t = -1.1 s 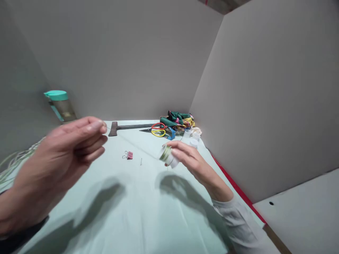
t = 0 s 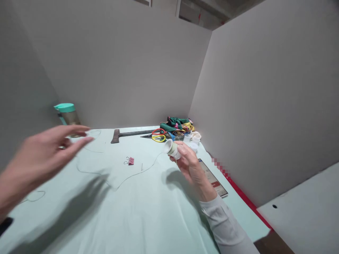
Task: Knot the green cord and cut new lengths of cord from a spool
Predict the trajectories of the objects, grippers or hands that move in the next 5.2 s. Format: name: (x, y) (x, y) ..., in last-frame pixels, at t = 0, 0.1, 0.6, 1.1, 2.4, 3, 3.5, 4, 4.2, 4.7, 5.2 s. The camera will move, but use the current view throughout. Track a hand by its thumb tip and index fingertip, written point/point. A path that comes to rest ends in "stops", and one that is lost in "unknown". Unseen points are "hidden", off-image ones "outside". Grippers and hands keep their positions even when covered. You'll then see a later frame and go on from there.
white plastic spool: (172, 149) (168, 152) (172, 150) (160, 162) (166, 153) (169, 151) (179, 153) (196, 148) (202, 146) (206, 149) (182, 184)
long thin green cord: (124, 181) (132, 175) (150, 191) (154, 178) (144, 161) (106, 164) (95, 179) (72, 183) (62, 195) (84, 186) (58, 251)
left hand: (96, 139)/(90, 135) (130, 154)/(128, 141) (156, 155)/(154, 153) (162, 168)/(162, 160) (147, 158)/(141, 171) (103, 153)/(96, 165) (91, 156)/(84, 165) (38, 162)/(33, 163) (34, 165)/(27, 166) (29, 158)/(25, 159) (76, 163)/(83, 171)
right hand: (177, 144)/(171, 145) (173, 149)/(168, 146) (176, 147)/(170, 146) (163, 159)/(159, 156) (165, 155)/(166, 149) (172, 148)/(172, 146) (184, 144)/(180, 144) unknown

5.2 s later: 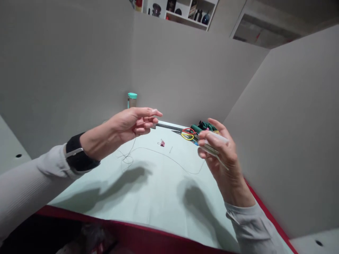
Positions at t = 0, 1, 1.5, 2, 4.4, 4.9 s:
white plastic spool: (215, 143) (186, 150) (188, 152) (227, 147) (209, 148) (201, 144)
long thin green cord: (140, 149) (151, 169) (162, 173) (167, 161) (135, 150) (165, 153)
left hand: (155, 113)/(160, 116) (166, 148)/(171, 148) (176, 155)/(175, 164) (175, 155)/(168, 170) (128, 110)/(124, 111) (197, 150)/(193, 155)
right hand: (206, 134)/(209, 121) (179, 137)/(181, 135) (188, 137)/(186, 133) (224, 133)/(224, 131) (208, 134)/(208, 141) (205, 136)/(199, 132)

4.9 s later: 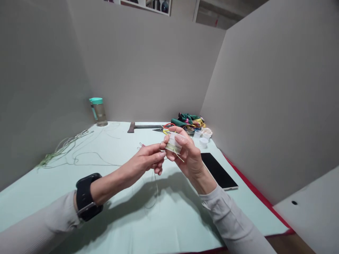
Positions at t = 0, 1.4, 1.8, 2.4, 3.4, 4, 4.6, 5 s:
white plastic spool: (174, 143) (205, 134) (198, 132) (175, 149) (202, 134) (199, 138) (158, 161) (164, 157)
long thin green cord: (132, 167) (98, 160) (98, 162) (106, 160) (94, 169) (87, 167) (82, 168) (90, 167)
right hand: (174, 134)/(171, 130) (211, 124)/(206, 125) (206, 120)/(196, 124) (174, 148)/(169, 137) (206, 127)/(203, 128) (198, 131)/(195, 132) (161, 153)/(155, 154) (162, 152)/(161, 152)

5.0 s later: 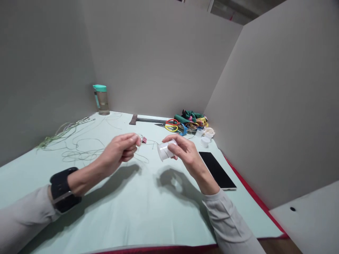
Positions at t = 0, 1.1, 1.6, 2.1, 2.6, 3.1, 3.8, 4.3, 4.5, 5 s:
white plastic spool: (167, 150) (183, 133) (207, 112) (188, 111) stops
long thin green cord: (90, 152) (85, 154) (95, 148) (90, 151) (82, 154) (104, 157) (119, 157) (99, 157) (102, 157) (107, 153)
left hand: (141, 135)/(137, 146) (127, 133)/(128, 141) (134, 145)/(135, 154) (136, 140)/(138, 151) (129, 136)/(134, 145) (118, 128)/(118, 138) (118, 141)/(119, 146) (148, 160)/(149, 164) (149, 161)/(146, 172) (146, 160)/(147, 172)
right hand: (165, 145)/(164, 145) (184, 125)/(184, 126) (206, 99)/(206, 100) (154, 127)/(152, 123) (135, 144)/(136, 147) (151, 143)/(154, 146) (151, 162)/(154, 162) (149, 163)/(150, 167) (146, 160)/(149, 164) (147, 155)/(152, 153)

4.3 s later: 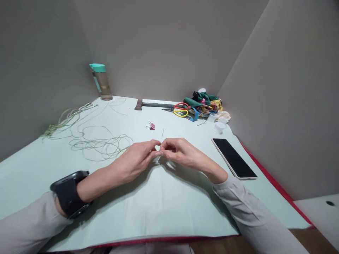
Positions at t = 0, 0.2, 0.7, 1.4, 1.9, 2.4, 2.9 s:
long thin green cord: (106, 147) (109, 147) (114, 144) (118, 143) stops
left hand: (160, 149)/(161, 153) (162, 150)/(159, 162) (161, 151)/(162, 164) (161, 152)/(161, 165) (160, 154)/(161, 167) stops
right hand: (161, 152)/(162, 156) (159, 149)/(162, 153) (163, 145)/(168, 143) (163, 146)/(169, 135) (169, 141)/(163, 133) (167, 145)/(164, 146) (167, 144)/(165, 147)

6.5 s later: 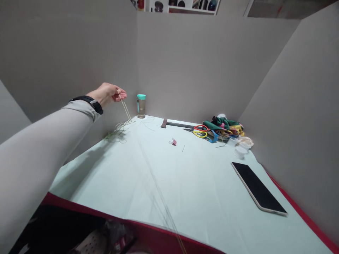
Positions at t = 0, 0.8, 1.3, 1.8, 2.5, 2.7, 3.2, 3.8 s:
long thin green cord: hidden (143, 176) (139, 176) (154, 198) (215, 228) (219, 233) (217, 227) (155, 164)

